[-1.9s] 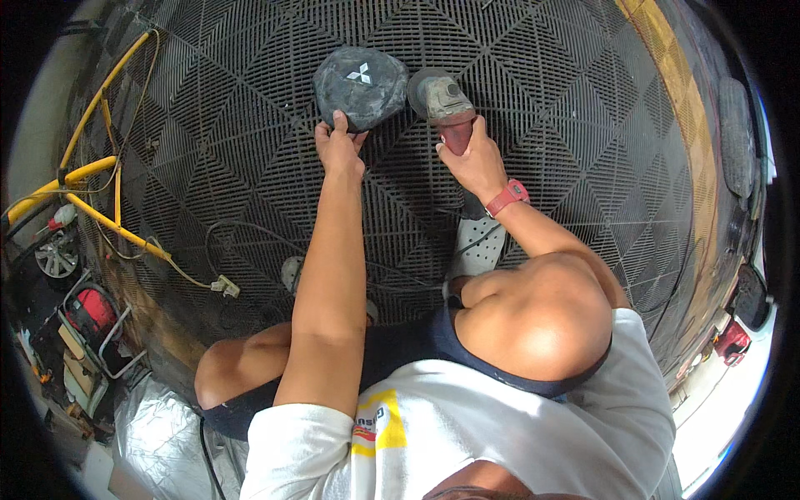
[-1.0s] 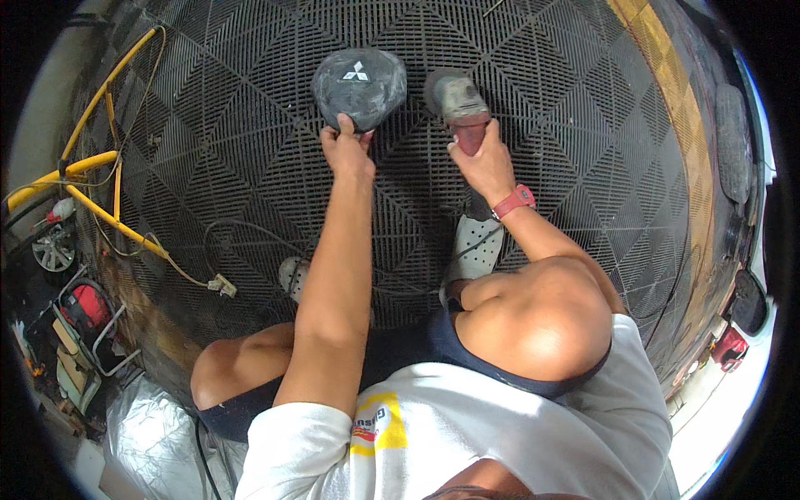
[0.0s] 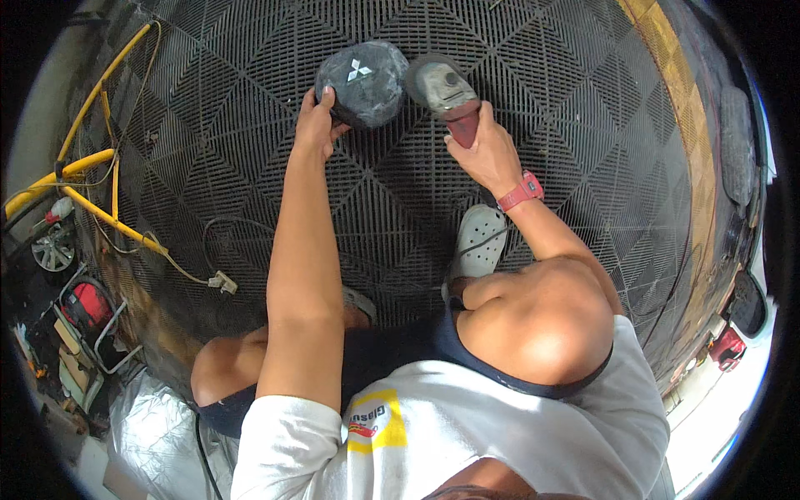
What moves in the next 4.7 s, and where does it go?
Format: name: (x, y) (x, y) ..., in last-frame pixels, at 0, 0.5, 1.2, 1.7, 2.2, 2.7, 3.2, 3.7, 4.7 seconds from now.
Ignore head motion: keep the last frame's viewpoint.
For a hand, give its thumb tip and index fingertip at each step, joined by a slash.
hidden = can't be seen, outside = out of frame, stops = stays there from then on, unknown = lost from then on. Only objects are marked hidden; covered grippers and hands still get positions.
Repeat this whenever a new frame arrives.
dark Mitsubishi steering wheel airbag cover: (362, 84) (364, 85) (358, 69) (353, 73) (356, 74) (355, 75) (354, 74) (356, 72) (360, 64)
red and black angle grinder: (461, 122) (457, 132) (479, 114) (433, 103) (427, 84) (420, 76) (435, 76) (436, 112) (489, 104)
left hand: (330, 87)/(320, 87) (330, 87)/(321, 90) (346, 100)/(341, 106) (324, 81)/(313, 89) (329, 84)/(314, 89) (331, 83)/(314, 88) (330, 83)/(314, 91) (330, 82)/(314, 89) (327, 74)/(337, 84)
right hand: (451, 137)/(476, 114) (449, 147)/(470, 120) (462, 129)/(491, 112) (431, 121)/(453, 94) (424, 103)/(448, 76) (418, 95)/(442, 68) (434, 97)/(457, 72) (432, 126)/(451, 99) (469, 117)/(497, 102)

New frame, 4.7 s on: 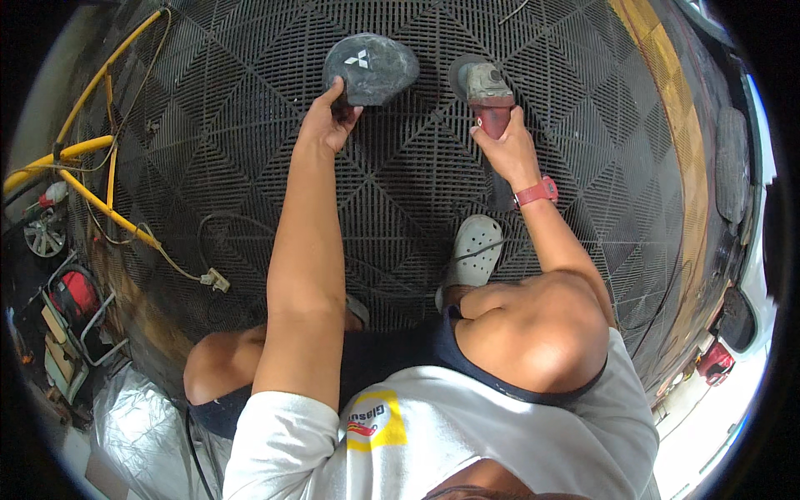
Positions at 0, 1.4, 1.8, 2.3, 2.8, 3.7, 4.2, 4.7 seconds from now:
dark Mitsubishi steering wheel airbag cover: (370, 69) (378, 86) (380, 85) (380, 85) (365, 82) stops
red and black angle grinder: (494, 117) (460, 151) (481, 146) (482, 142) (451, 130) (470, 136) (461, 130) (466, 119)
left hand: (337, 76)/(345, 87) (352, 83)/(328, 84) (353, 83)/(329, 81) (355, 86)/(329, 88) (350, 103)/(328, 110) (353, 103)/(334, 105) stops
right hand: (474, 129)/(501, 116) (456, 164)/(470, 134) (470, 160)/(490, 134) (471, 156)/(495, 130) (444, 145)/(465, 118) (456, 147)/(481, 124) (452, 144)/(475, 122) (454, 132)/(478, 113)

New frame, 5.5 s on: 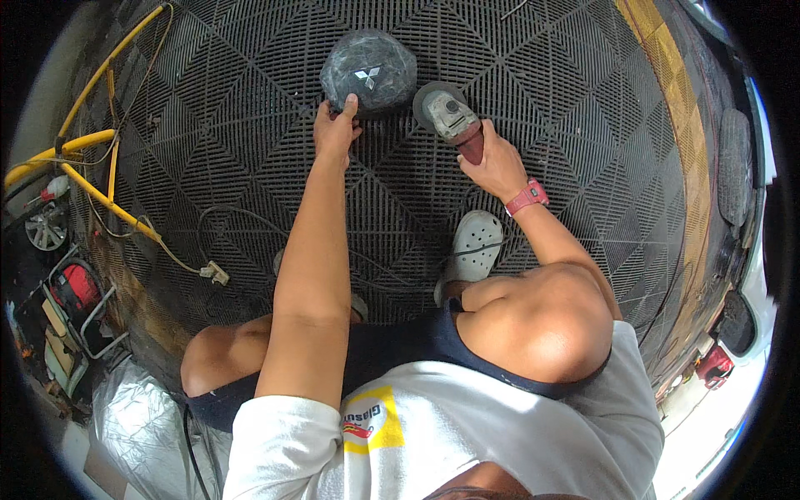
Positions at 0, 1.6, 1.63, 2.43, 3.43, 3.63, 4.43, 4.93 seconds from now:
dark Mitsubishi steering wheel airbag cover: (369, 72) (372, 74) (374, 72) (360, 77) (360, 77) (360, 77) (364, 68) (351, 57)
red and black angle grinder: (470, 142) (474, 120) (481, 115) (469, 115) (195, 124) (192, 149) (242, 138) (235, 137)
left hand: (356, 95)/(338, 99) (355, 93)/(340, 97) (356, 93)/(343, 96) (510, 120)/(498, 113) (192, 115)/(194, 110) (198, 134)/(199, 131) (257, 139)/(222, 145) (259, 141)/(224, 158)
right hand: (463, 154)/(479, 125) (461, 130)/(482, 100) (464, 128)/(486, 99) (476, 206)/(502, 125) (430, 27)/outside (431, 58)/(441, 20) (410, 57)/(414, 69) (397, 63)/(406, 64)

